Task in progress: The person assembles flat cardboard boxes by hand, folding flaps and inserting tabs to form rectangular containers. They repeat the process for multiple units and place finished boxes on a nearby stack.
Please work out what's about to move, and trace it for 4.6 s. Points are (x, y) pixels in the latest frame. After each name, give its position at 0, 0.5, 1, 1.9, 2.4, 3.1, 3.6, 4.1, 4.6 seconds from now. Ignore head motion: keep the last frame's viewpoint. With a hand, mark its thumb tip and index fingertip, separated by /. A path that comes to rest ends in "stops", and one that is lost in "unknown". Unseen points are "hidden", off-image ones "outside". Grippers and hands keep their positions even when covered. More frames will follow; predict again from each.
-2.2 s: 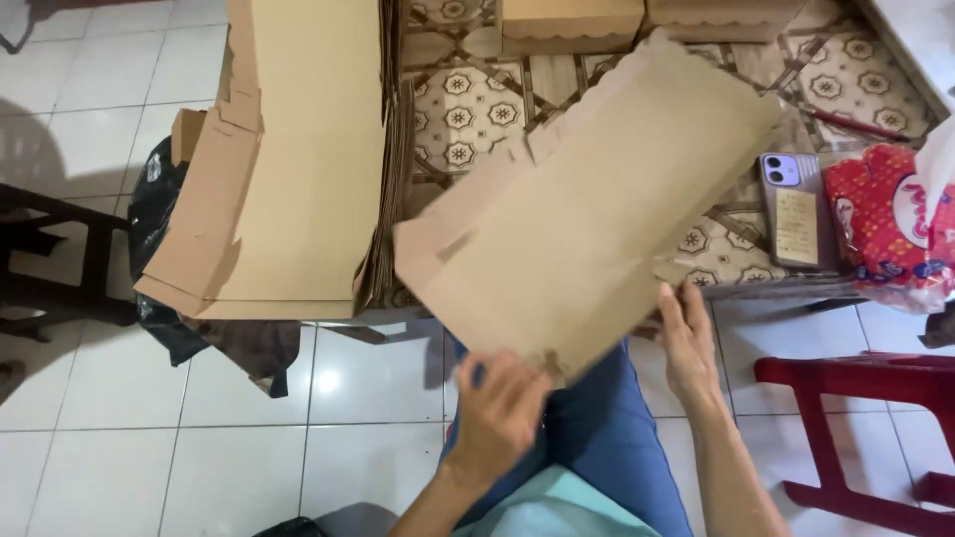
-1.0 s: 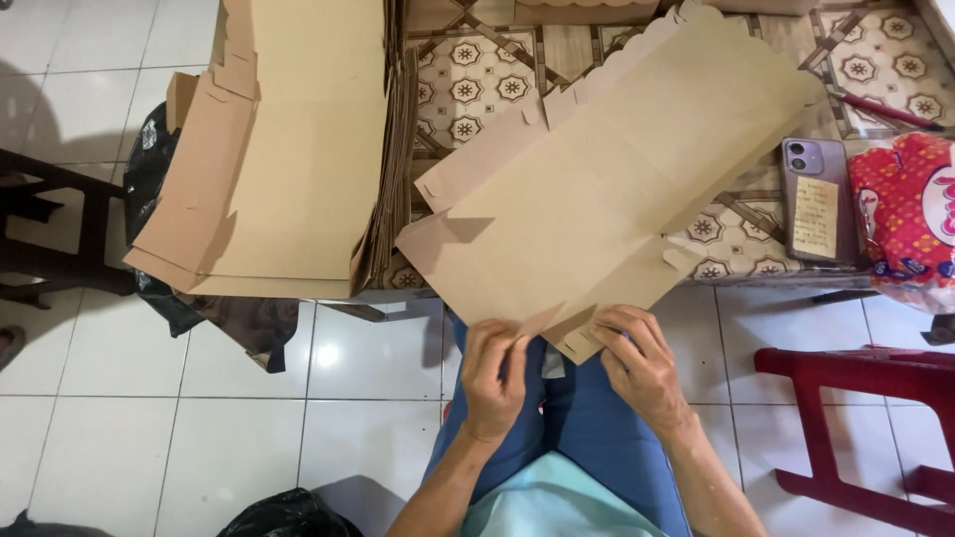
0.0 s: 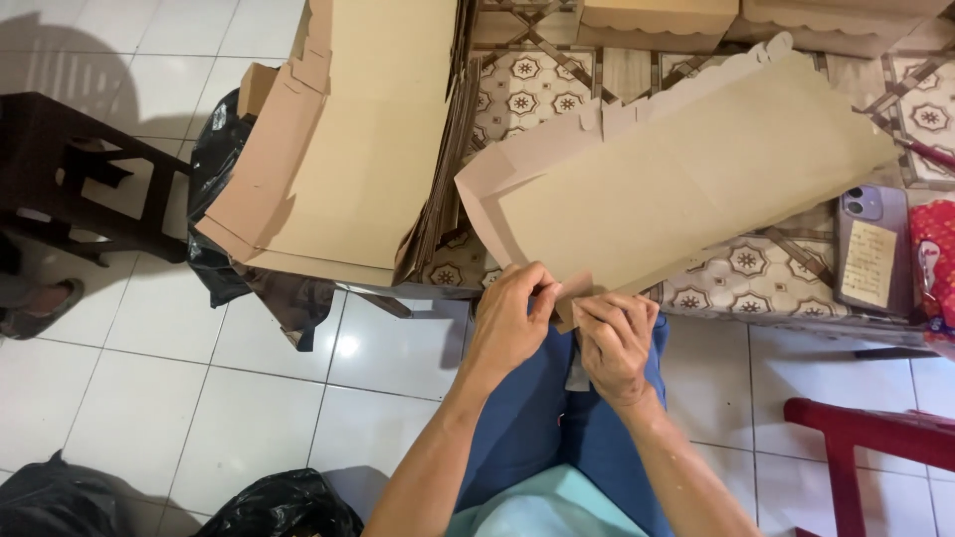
brown cardboard box with scalloped lid: (671, 172) (679, 164) (687, 163) (689, 163) (692, 163) (696, 165) (679, 162) (688, 159) (689, 158)
left hand: (561, 289)/(550, 303) (562, 282)/(552, 294) (557, 282)/(552, 293) (553, 281)/(551, 291) (560, 278)/(555, 290) (567, 283)/(563, 290) (551, 286)/(557, 295) (548, 276)/(568, 293) (598, 252)/(592, 252)
right hand: (585, 307)/(572, 314) (576, 297)/(571, 301) (585, 300)/(564, 298) (587, 302)/(566, 304) (587, 299)/(572, 303) (586, 293)/(574, 298) (568, 299)/(581, 287) (575, 303)/(574, 295) (599, 297)/(585, 285)

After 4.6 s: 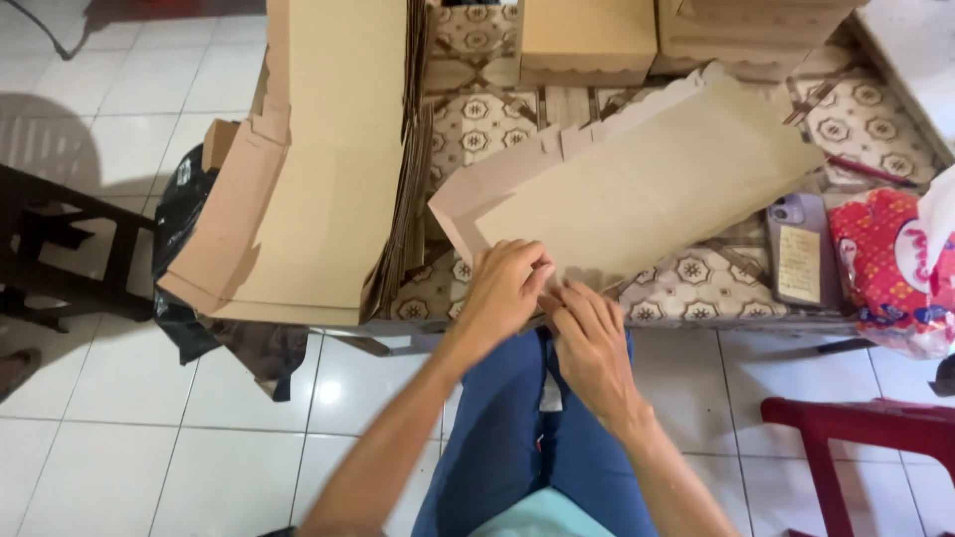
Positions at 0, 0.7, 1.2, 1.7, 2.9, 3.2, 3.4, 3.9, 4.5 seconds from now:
brown cardboard box with scalloped lid: (627, 182) (623, 190) (627, 190) (629, 191) (643, 198) (616, 203) (615, 201) stops
left hand: (556, 273)/(551, 274) (540, 321)/(564, 294) (547, 323)/(569, 303) (548, 322)/(569, 304) (647, 292)/(647, 275) (625, 285)/(628, 252) (633, 272)/(644, 259) (625, 266)/(635, 261) (627, 256)/(636, 256)
right hand: (560, 316)/(546, 306) (591, 343)/(574, 331) (594, 346)/(572, 332) (649, 320)/(643, 300) (665, 264)/(668, 265) (636, 269)/(634, 271) (652, 264)/(651, 266) (649, 278)/(643, 276) (643, 281)/(630, 282)

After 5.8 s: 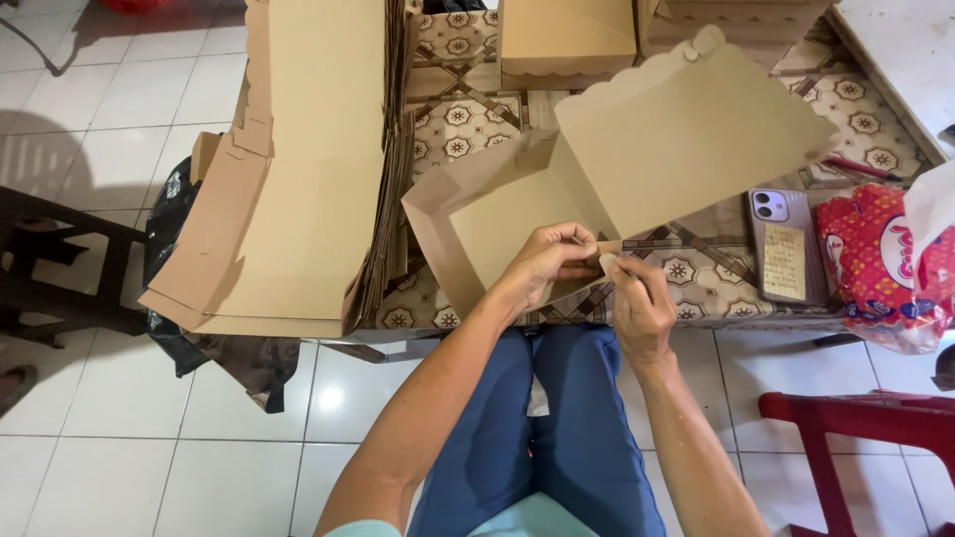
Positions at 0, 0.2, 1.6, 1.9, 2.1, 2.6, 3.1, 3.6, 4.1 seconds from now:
brown cardboard box with scalloped lid: (585, 186) (585, 188) (600, 222) (578, 276) (584, 258) (408, 218) stops
left hand: (600, 249)/(598, 249) (599, 248)/(598, 248) (549, 225)/(551, 210) (510, 243)/(513, 219) (501, 248)/(510, 227) (432, 287)/(402, 271) (537, 307)/(531, 279) (560, 269)/(565, 266) (551, 270)/(559, 266)
right hand: (620, 268)/(610, 268) (618, 265)/(610, 269) (640, 308)/(621, 314) (671, 332)/(651, 333) (691, 299)/(664, 287) (546, 308)/(552, 278) (612, 285)/(598, 255) (579, 291)/(568, 296) (571, 281)/(566, 293)

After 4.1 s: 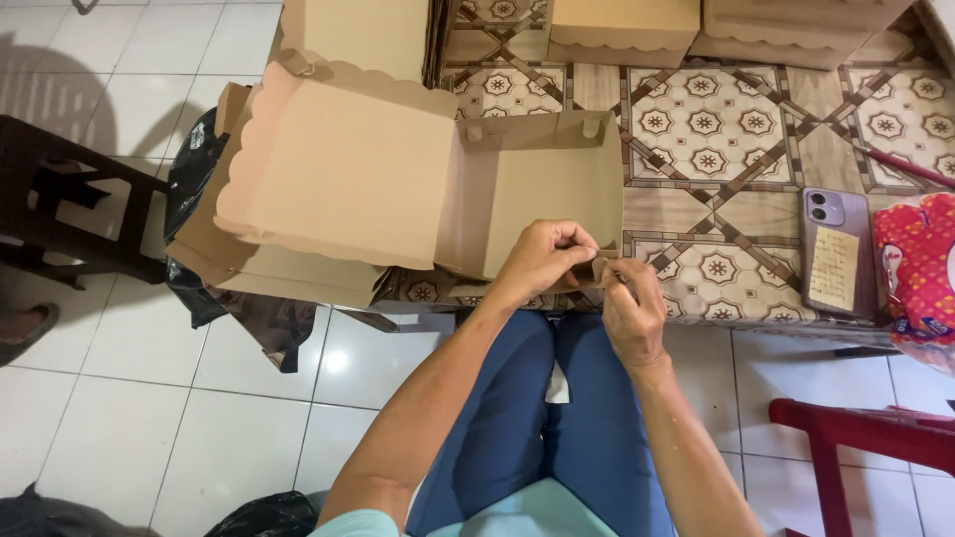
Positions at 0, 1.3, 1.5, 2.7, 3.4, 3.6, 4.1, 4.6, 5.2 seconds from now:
brown cardboard box with scalloped lid: (451, 191) (458, 192) (459, 190) (466, 191) (467, 184) (468, 188) (471, 188) (475, 191) (478, 182)
left hand: (591, 256)/(600, 252) (613, 250)/(614, 255) (615, 252)/(616, 256) (624, 246)/(633, 250) (546, 196)/(550, 197) (462, 290)/(469, 252) (477, 259)/(473, 259) (517, 253)/(513, 255) (517, 245)/(508, 251)
right hand: (612, 269)/(604, 281) (624, 270)/(616, 268) (624, 269)/(616, 269) (648, 281)/(632, 252) (636, 269)/(633, 259) (577, 281)/(576, 240) (497, 281)/(496, 282) (514, 269)/(514, 283) (510, 266)/(516, 282)

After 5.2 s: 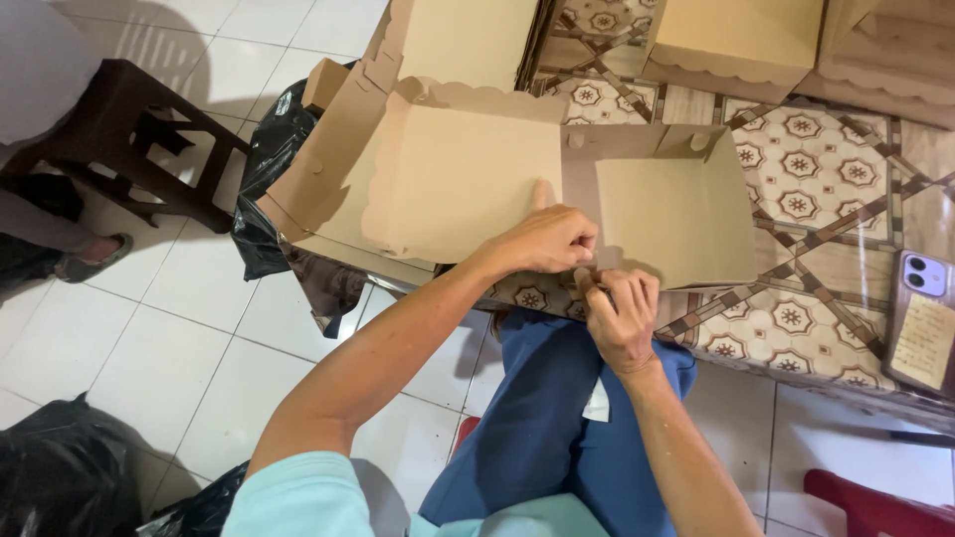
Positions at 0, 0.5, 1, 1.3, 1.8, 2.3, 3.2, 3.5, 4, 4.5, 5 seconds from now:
brown cardboard box with scalloped lid: (567, 186) (570, 187) (571, 188) (572, 190) (571, 188) (571, 191) (575, 188) (583, 199) (570, 206) (564, 207) (573, 202)
left hand: (592, 256)/(581, 260) (598, 256)/(588, 260) (598, 258)/(586, 263) (598, 257)/(584, 266) (593, 264)/(577, 270) (594, 275)/(587, 272) (594, 259)/(602, 276) (558, 192)/(581, 198) (407, 281)/(417, 276) (443, 285)/(445, 288) (446, 284)/(450, 288)
right hand: (586, 275)/(589, 292) (592, 275)/(597, 295) (592, 274)/(589, 274) (598, 276)/(592, 275) (600, 279)/(592, 277) (594, 279)/(592, 285) (611, 290)/(595, 282) (607, 283)/(603, 268) (462, 294)/(456, 290) (455, 293)/(455, 308) (455, 289)/(459, 305)

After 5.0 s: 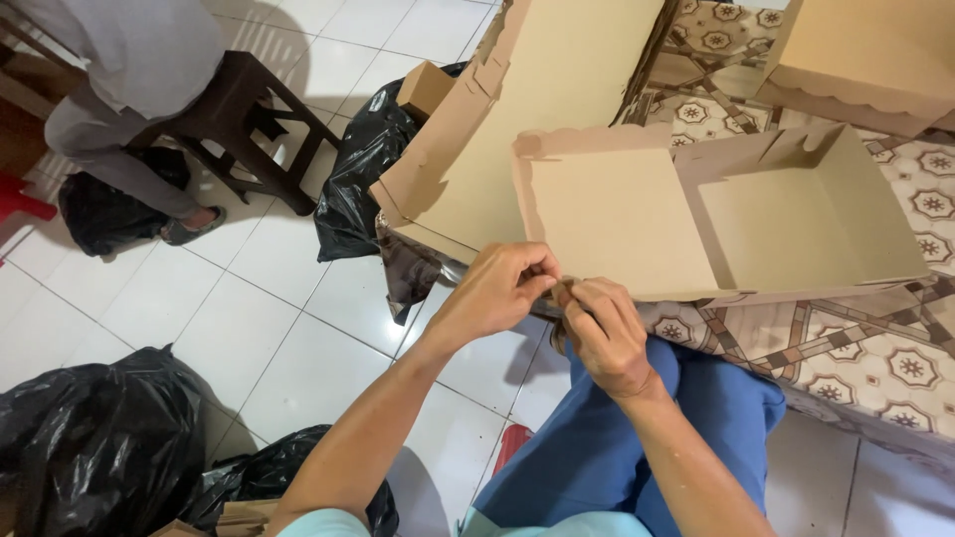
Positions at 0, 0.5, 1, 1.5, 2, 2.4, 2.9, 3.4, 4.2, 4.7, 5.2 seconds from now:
brown cardboard box with scalloped lid: (698, 216) (708, 213) (716, 214) (721, 211) (730, 212) (738, 247) (890, 282) (915, 315) (893, 299) (876, 292) (884, 280)
left hand: (551, 283)/(555, 288) (558, 284)/(564, 289) (559, 281)/(562, 288) (561, 283)/(561, 288) (561, 234)/(570, 229) (562, 233)/(587, 216) (877, 343)/(841, 334) outside outside outside outside
right hand: (563, 289)/(564, 305) (568, 289)/(570, 304) (573, 304)/(572, 305) (592, 302)/(576, 277) (593, 298)/(584, 307) (833, 356)/(817, 345) outside outside outside outside outside

